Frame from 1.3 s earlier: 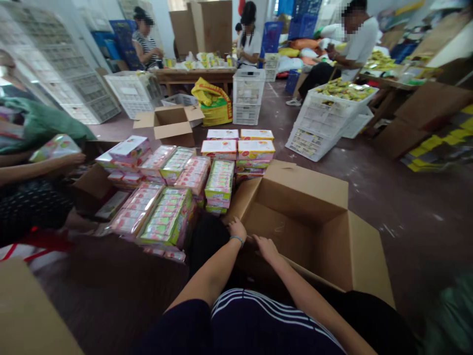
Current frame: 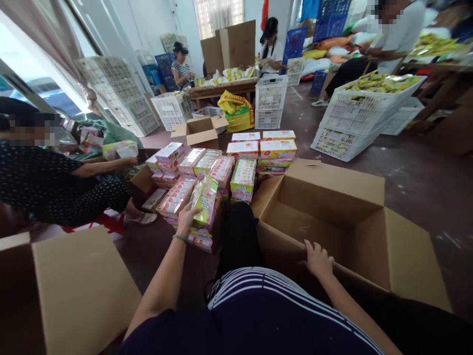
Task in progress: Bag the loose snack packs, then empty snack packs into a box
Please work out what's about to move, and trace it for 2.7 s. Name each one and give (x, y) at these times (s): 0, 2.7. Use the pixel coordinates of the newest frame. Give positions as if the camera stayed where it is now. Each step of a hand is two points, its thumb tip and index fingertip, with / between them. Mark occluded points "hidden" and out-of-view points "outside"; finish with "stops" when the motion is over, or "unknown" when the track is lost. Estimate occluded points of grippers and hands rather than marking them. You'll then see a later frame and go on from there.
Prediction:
green guava snack display box: (204, 201) (310, 197)
right hand: (305, 258)/(306, 240) (355, 186)/(363, 197)

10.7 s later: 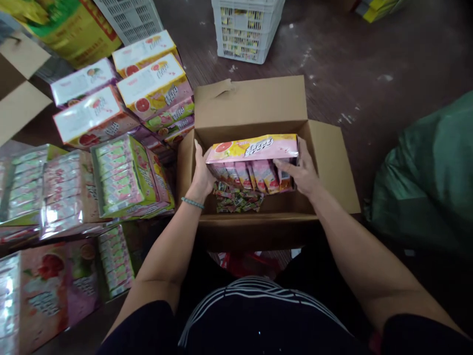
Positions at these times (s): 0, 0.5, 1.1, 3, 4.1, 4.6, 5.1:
pink and yellow grapefruit snack display box: (251, 161) (249, 161) (233, 159) hidden hidden hidden hidden
green guava snack display box: (118, 258) (118, 258) (118, 258) (107, 290) (238, 290) (253, 186) (242, 167)
left hand: (189, 140)/(214, 138) (189, 142)/(203, 133) (173, 145)/(181, 120) (136, 271)/(115, 275) unknown
right hand: (276, 162)/(287, 139) (279, 160)/(286, 137) (257, 174)/(267, 155) (298, 280)/(321, 243) (238, 281)/(253, 267) (285, 137)/(281, 158) unknown

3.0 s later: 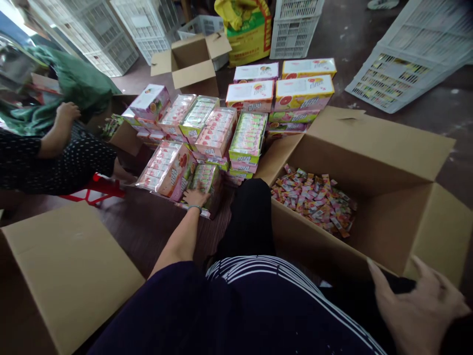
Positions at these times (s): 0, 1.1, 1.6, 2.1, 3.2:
green guava snack display box: (203, 185) (404, 186) (378, 174) (354, 165) (393, 155)
right hand: (371, 263)/(415, 252) (383, 194)/(373, 207) (443, 151)/(408, 173) unknown

